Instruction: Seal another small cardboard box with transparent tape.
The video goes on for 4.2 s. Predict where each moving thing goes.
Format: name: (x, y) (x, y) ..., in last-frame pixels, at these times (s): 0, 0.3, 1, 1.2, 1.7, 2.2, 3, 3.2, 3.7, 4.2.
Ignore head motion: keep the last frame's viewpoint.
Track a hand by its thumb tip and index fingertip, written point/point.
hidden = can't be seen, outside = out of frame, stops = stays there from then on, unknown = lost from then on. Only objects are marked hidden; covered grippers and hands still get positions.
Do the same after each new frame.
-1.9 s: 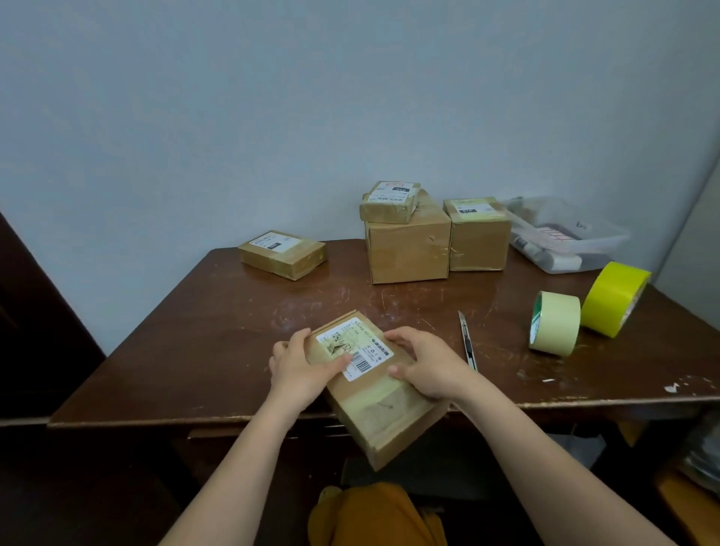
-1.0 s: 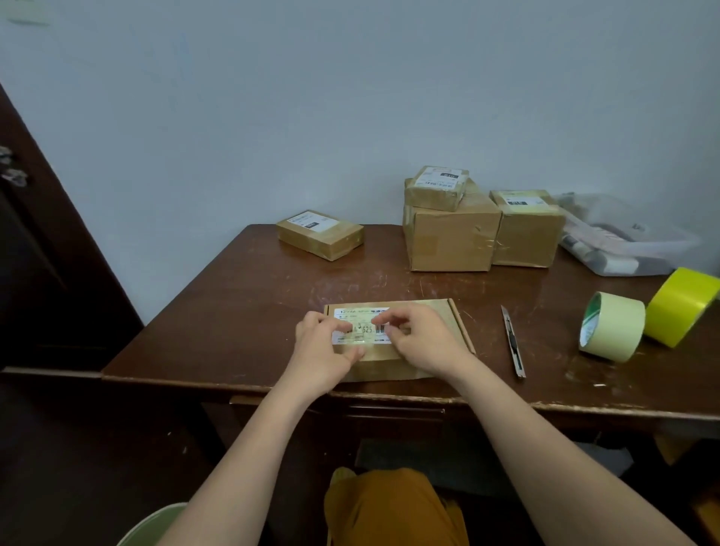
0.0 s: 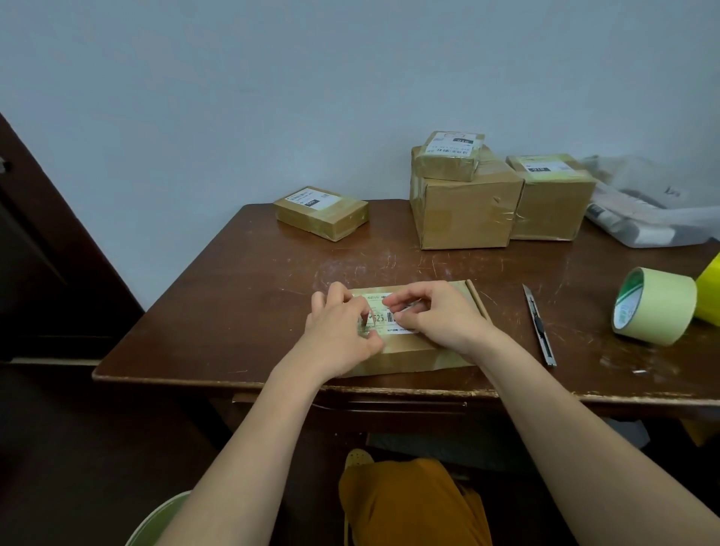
flat cardboard box with shipping labels: (403, 328) (406, 327) (405, 329) (406, 329) (408, 328) (415, 326) (439, 348) (444, 362) stops
left hand: (378, 329)/(370, 316) (380, 330)/(366, 322) (377, 319)/(374, 323) (374, 316)/(363, 310) (370, 308)/(359, 305) (335, 292)/(334, 295) (408, 324)/(393, 304) (409, 325)/(395, 301) (415, 330)/(402, 301) (419, 329)/(417, 300)
right hand: (396, 314)/(384, 303) (396, 315)/(384, 305) (395, 316)/(383, 305) (394, 316)/(382, 303) (394, 316)/(381, 303) (454, 306)/(440, 275) (461, 369)/(471, 331) (477, 384)/(484, 348) stops

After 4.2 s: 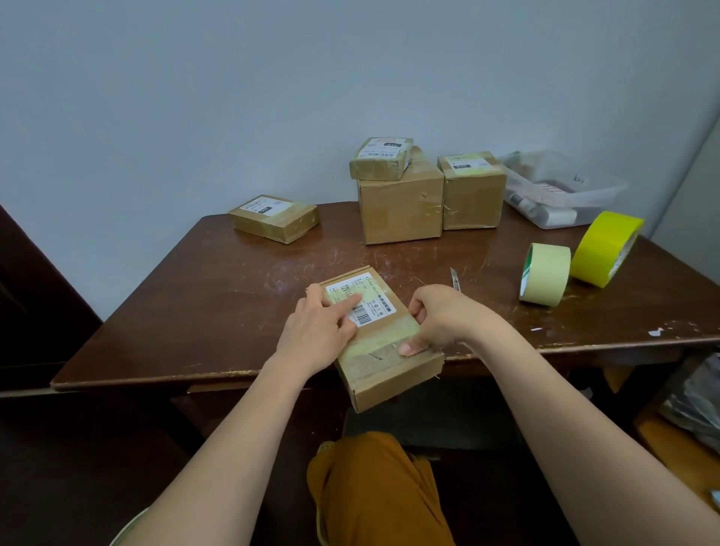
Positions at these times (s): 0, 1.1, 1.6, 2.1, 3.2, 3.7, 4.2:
pale transparent tape roll: (544, 274) (561, 275) (593, 224) (510, 236) (382, 241) (382, 254) (380, 256)
left hand: (353, 311)/(353, 287) (529, 314)/(513, 300) (552, 296)/(547, 301) (449, 302)/(441, 291) (306, 282)/(307, 287) (296, 294)/(303, 303) (302, 294)/(310, 313)
right hand: (399, 351)/(409, 324) (540, 300)/(525, 292) (565, 246)/(551, 240) (476, 238)/(499, 191) (348, 252)/(386, 203) (347, 261)/(390, 213) (348, 281)/(384, 215)

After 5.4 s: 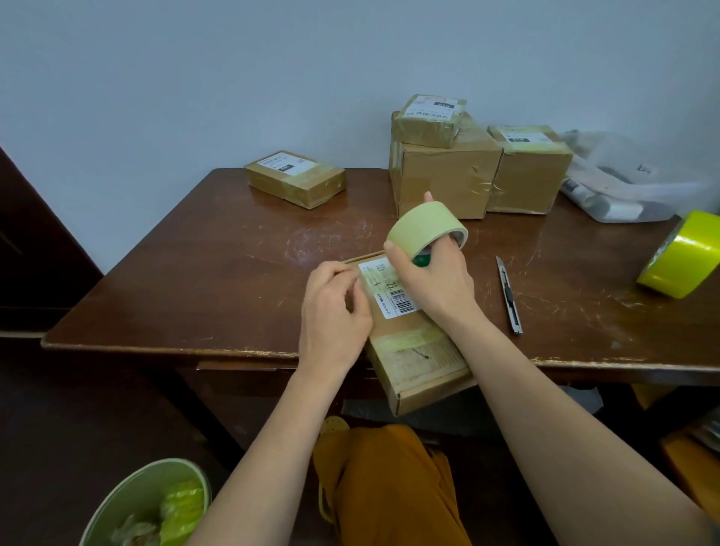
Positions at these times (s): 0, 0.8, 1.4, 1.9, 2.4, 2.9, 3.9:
pale transparent tape roll: (426, 234) (421, 238) (419, 239) (419, 238) (426, 239) (462, 233) (468, 249)
left hand: (355, 280)/(358, 270) (373, 289)/(373, 268) (377, 289)/(379, 271) (381, 292)/(386, 279) (378, 292)/(376, 263) (380, 294)/(380, 265) (382, 292)/(395, 265)
right hand: (388, 244)/(437, 190) (404, 226)/(423, 189) (400, 228)/(419, 192) (399, 228)/(415, 193) (403, 227)/(432, 194) (423, 230)/(447, 205) (430, 247)/(448, 237)

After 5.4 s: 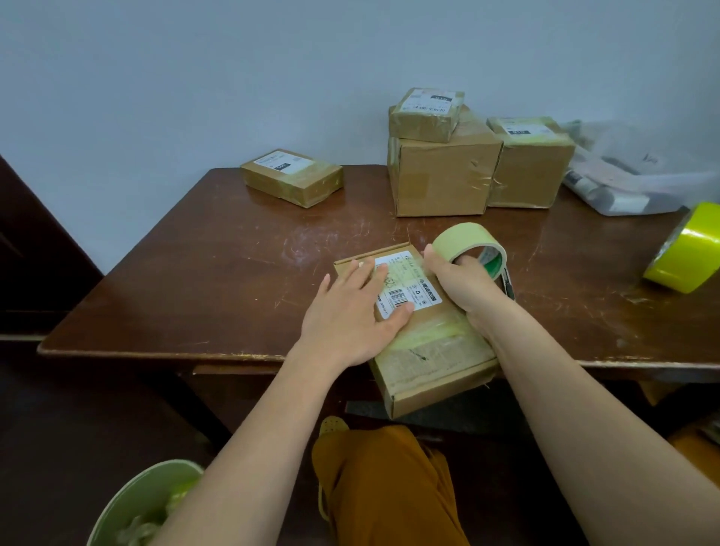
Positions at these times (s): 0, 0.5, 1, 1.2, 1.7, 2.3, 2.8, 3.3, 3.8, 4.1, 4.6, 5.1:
flat cardboard box with shipping labels: (416, 326) (417, 329) (410, 319) (414, 317) (398, 331) (380, 320) (381, 318) (379, 317) (378, 317) (379, 320) (383, 326) (361, 353)
pale transparent tape roll: (468, 254) (466, 255) (450, 215) (418, 189) (376, 199) (405, 211) (413, 233) (409, 240) (410, 243) (413, 242) (401, 220) (356, 254)
left hand: (410, 300)/(385, 257) (431, 279)/(415, 247) (398, 259)/(356, 226) (427, 246)/(356, 212) (369, 259)/(346, 227) (353, 271)/(329, 231) (352, 273)/(325, 233) (347, 260)/(345, 219) (360, 253)/(366, 217) (403, 266)/(373, 212) (370, 283)/(323, 232) (343, 317)/(316, 283)
right hand: (424, 241)/(424, 264) (443, 229)/(425, 256) (437, 190)/(435, 158) (395, 152)/(398, 121) (349, 171)/(361, 154) (361, 193)/(386, 187) (379, 205)/(389, 214) (390, 217)/(371, 218) (388, 219)/(365, 220) (388, 221)/(377, 231) (360, 187)/(377, 197) (315, 247)/(374, 210)

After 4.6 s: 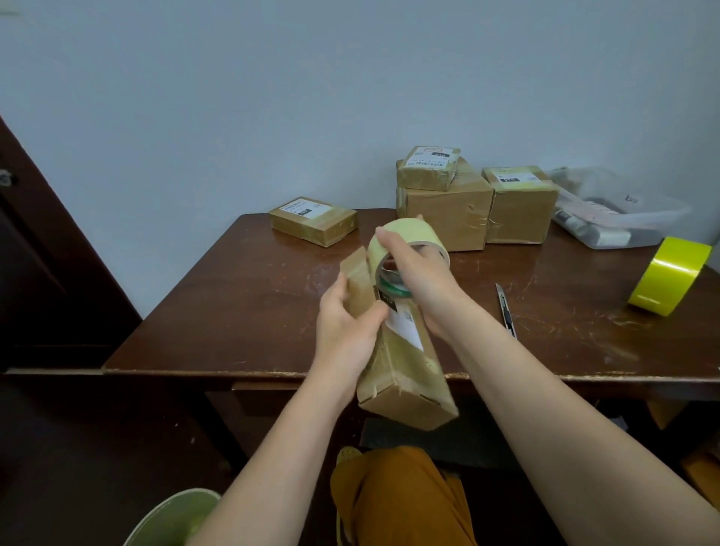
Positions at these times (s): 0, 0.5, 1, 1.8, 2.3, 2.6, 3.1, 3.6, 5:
flat cardboard box with shipping labels: (396, 343) (377, 370) (378, 362) (398, 355) (401, 356) (401, 355) (401, 356) (400, 357) (394, 347)
pale transparent tape roll: (408, 256) (372, 284) (402, 283) (448, 275) (463, 294) (461, 294) (461, 295) (461, 295) (402, 231)
left hand: (384, 307)/(345, 267) (362, 338)/(337, 310) (365, 341)/(339, 311) (377, 327)/(334, 299) (375, 328)/(331, 301) (375, 327)/(331, 300) (373, 322)/(354, 290) (419, 322)/(409, 286) (419, 302)/(377, 258)
right hand: (375, 231)/(389, 238) (338, 279)/(386, 248) (378, 267)/(383, 265) (412, 268)/(428, 266) (428, 288)/(449, 304) (424, 290)/(450, 308) (427, 293)/(444, 297) (425, 293)/(437, 300) (361, 238)/(390, 200)

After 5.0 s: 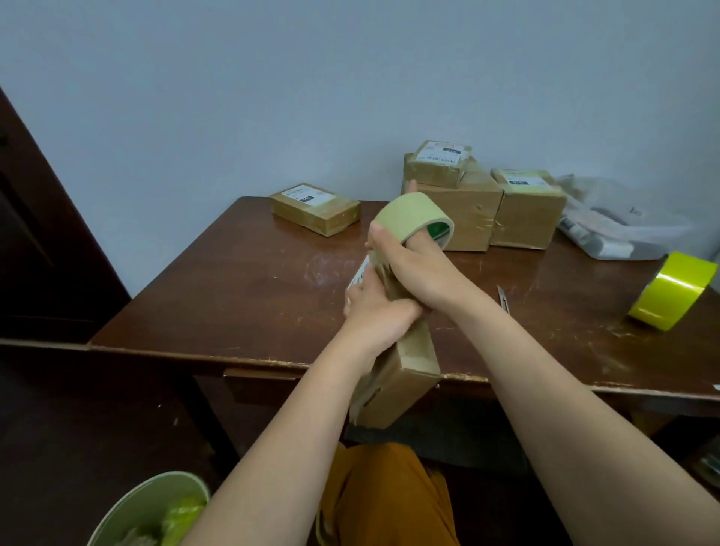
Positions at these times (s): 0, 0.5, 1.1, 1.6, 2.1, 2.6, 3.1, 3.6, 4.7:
flat cardboard box with shipping labels: (395, 343) (382, 333) (370, 330) (356, 328) (372, 337) (359, 335) (385, 306) (406, 344) (402, 341)
pale transparent tape roll: (412, 225) (433, 243) (439, 259) (413, 271) (402, 269) (396, 271) (374, 227) (366, 318) (370, 286)
left hand: (426, 299)/(383, 251) (410, 301)/(372, 254) (397, 302)/(354, 257) (376, 297)/(344, 258) (387, 287)/(353, 237) (380, 295)/(367, 245) (382, 295)/(302, 241) (375, 368)/(356, 324) (378, 317)/(374, 308)
right hand: (370, 229)/(402, 193) (398, 223)/(413, 224) (411, 231)/(438, 236) (383, 254)/(387, 254) (395, 239)/(376, 258) (401, 245)/(384, 261) (379, 210)/(360, 224) (353, 322)/(348, 299) (381, 275)/(369, 288)

